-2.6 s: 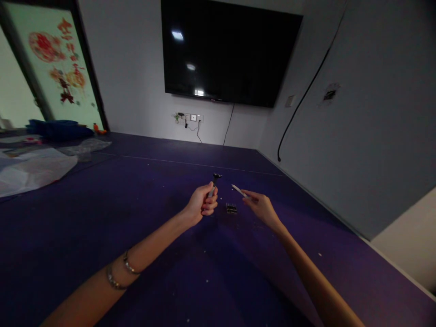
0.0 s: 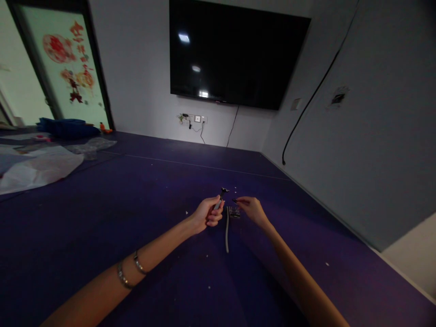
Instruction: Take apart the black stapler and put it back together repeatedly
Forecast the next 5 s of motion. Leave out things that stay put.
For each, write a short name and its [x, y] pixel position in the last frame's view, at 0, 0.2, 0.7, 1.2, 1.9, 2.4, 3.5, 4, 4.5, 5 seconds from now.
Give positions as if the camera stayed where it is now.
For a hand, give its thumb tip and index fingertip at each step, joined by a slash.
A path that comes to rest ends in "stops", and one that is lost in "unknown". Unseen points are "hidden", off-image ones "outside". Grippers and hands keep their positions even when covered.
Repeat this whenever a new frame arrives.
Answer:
black and grey razor: [219, 202] [219, 202] [218, 202] [226, 203] [228, 204] [227, 204] [217, 198] [220, 195] [219, 219] [218, 223]
dark razor blade cartridge: [234, 201] [235, 198] [234, 196] [232, 194] [228, 192] [228, 193] [218, 180] [219, 177] hidden hidden
left hand: [221, 196]/[221, 206] [220, 196]/[221, 207] [218, 197]/[223, 206] [227, 208]/[228, 206] [230, 210]/[229, 208] [231, 211]/[229, 209] [219, 192]/[222, 191] [217, 191]/[221, 190] [201, 191]/[204, 187] [201, 197]/[205, 193]
right hand: [238, 202]/[235, 201] [240, 201]/[235, 197] [240, 199]/[235, 194] [236, 196]/[232, 191] [235, 196]/[230, 190] [237, 196]/[231, 189] [232, 197]/[230, 200] [219, 201]/[219, 210] [219, 218]/[224, 219] [228, 210]/[232, 215]

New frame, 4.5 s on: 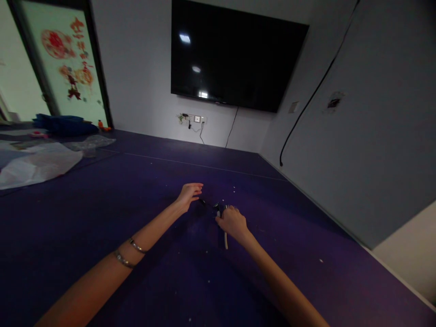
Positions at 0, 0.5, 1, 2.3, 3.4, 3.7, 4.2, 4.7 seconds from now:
dark razor blade cartridge: [202, 202] [202, 202] [203, 201] [222, 200] [226, 200] [228, 198] [228, 195] [227, 204]
left hand: [201, 189]/[203, 186] [201, 196]/[204, 192] [204, 205]/[203, 198] [224, 205]/[229, 195] [223, 201]/[225, 198] [223, 200]/[222, 200] [225, 200]/[226, 205] [221, 208]/[223, 212]
right hand: [218, 217]/[222, 218] [226, 208]/[230, 213] [243, 203]/[243, 208] [227, 203]/[228, 199] [227, 206]/[226, 204] [231, 200]/[231, 200] [230, 197]/[230, 196] [232, 206]/[228, 204]

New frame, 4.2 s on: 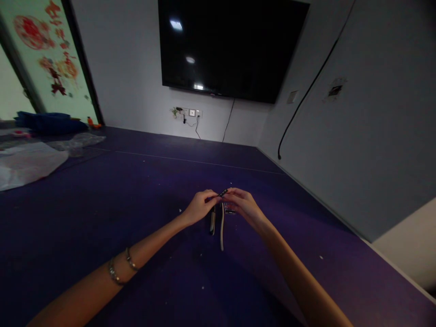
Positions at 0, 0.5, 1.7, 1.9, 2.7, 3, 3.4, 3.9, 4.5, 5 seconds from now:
dark razor blade cartridge: [223, 193] [222, 203] [232, 206] [231, 206] [231, 206] [231, 207] [231, 208] [231, 207] hidden hidden
left hand: [220, 199]/[221, 204] [217, 207]/[219, 211] [227, 213]/[229, 201] [228, 213]/[231, 200] [228, 214]/[232, 202] [228, 213]/[232, 202] [229, 213]/[232, 203] [229, 213]/[233, 200] [214, 217]/[211, 217] [217, 224]/[211, 223]
right hand: [226, 196]/[226, 194] [227, 205]/[224, 203] [236, 205]/[232, 204] [236, 206]/[232, 204] [236, 208]/[231, 207] [237, 207]/[231, 206] [235, 207]/[228, 206] [236, 206]/[230, 204] [239, 199]/[233, 197] [233, 212]/[227, 197]

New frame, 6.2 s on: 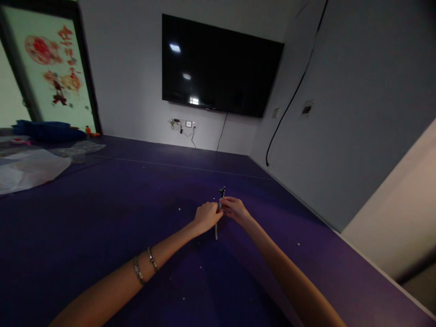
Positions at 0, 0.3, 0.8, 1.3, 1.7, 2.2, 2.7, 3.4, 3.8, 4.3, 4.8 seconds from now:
black and grey razor: [221, 202] [240, 201] [273, 217] stops
slim white brush: [216, 230] [216, 230] [218, 220] [218, 215] [234, 211] [270, 206] [285, 222] [280, 216] stops
clear razor cartridge tray: [224, 207] [224, 207] [224, 207] [224, 207] [224, 206] [223, 204] [223, 207] [226, 207] [240, 213] [278, 212] [287, 218]
left hand: [221, 210]/[218, 213] [229, 214]/[222, 217] [218, 221]/[214, 221] [218, 215]/[215, 219] [232, 214]/[228, 214] [227, 207]/[224, 204] [220, 211]/[222, 200] [225, 211]/[228, 200] [238, 218]/[241, 204] [226, 218]/[225, 204] [222, 216]/[221, 205]
right hand: [220, 200]/[222, 200] [240, 199]/[239, 200] [273, 216]/[273, 219] [268, 212]/[268, 213] [233, 201]/[232, 201] [265, 201]/[263, 202] [279, 215]/[278, 218] [269, 207]/[267, 206] [244, 224]/[239, 208] [281, 219]/[275, 208] [291, 222]/[284, 211]

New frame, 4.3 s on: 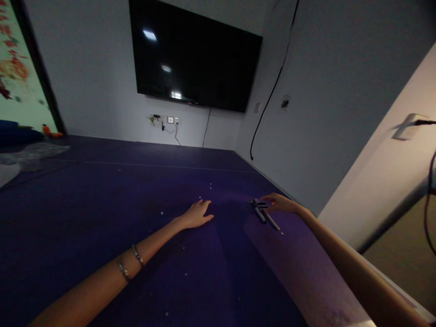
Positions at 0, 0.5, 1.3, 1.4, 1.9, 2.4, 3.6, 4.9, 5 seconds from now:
black and grey razor: [258, 212] [258, 212] [258, 212] [258, 212] [258, 212] [258, 212] [258, 211] [229, 202] [223, 203]
clear razor cartridge tray: [263, 205] [271, 210] stops
left hand: [213, 217]/[212, 203] [208, 216]/[207, 203] [185, 211]/[183, 201] [174, 210]/[173, 200] [155, 216]/[153, 206] [154, 217]/[154, 207] [153, 216]/[154, 209] [222, 206]/[220, 216] [224, 203]/[222, 213]
right hand: [266, 211]/[260, 201] [275, 213]/[269, 203] [260, 204]/[255, 199] [252, 207]/[246, 202] [224, 225]/[223, 216] [225, 224]/[223, 217] [264, 209]/[260, 205] [235, 208]/[232, 212] [229, 210]/[226, 212]

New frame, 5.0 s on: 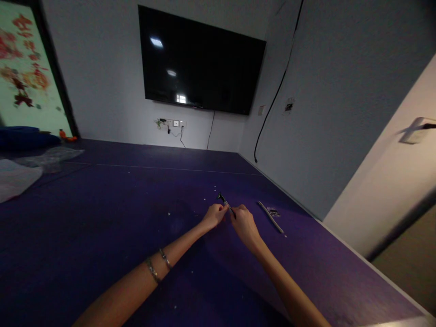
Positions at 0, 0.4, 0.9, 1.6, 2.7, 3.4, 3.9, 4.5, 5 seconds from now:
black and grey razor: [227, 205] [216, 205] [189, 214] stops
slim white brush: [270, 217] [270, 217] [270, 217] [268, 218] [203, 214] stops
left hand: [228, 205]/[227, 215] [222, 208]/[218, 218] [190, 211]/[187, 214] [192, 215]/[185, 217] [192, 214]/[187, 219] [184, 203]/[183, 212] [183, 202]/[180, 212] stops
right hand: [233, 212]/[230, 214] [222, 219]/[220, 216] [255, 214]/[256, 219] [274, 218]/[280, 224] [204, 221]/[207, 225] [218, 209]/[221, 211] [272, 211]/[273, 204] [272, 213]/[272, 206] [272, 215]/[271, 206]

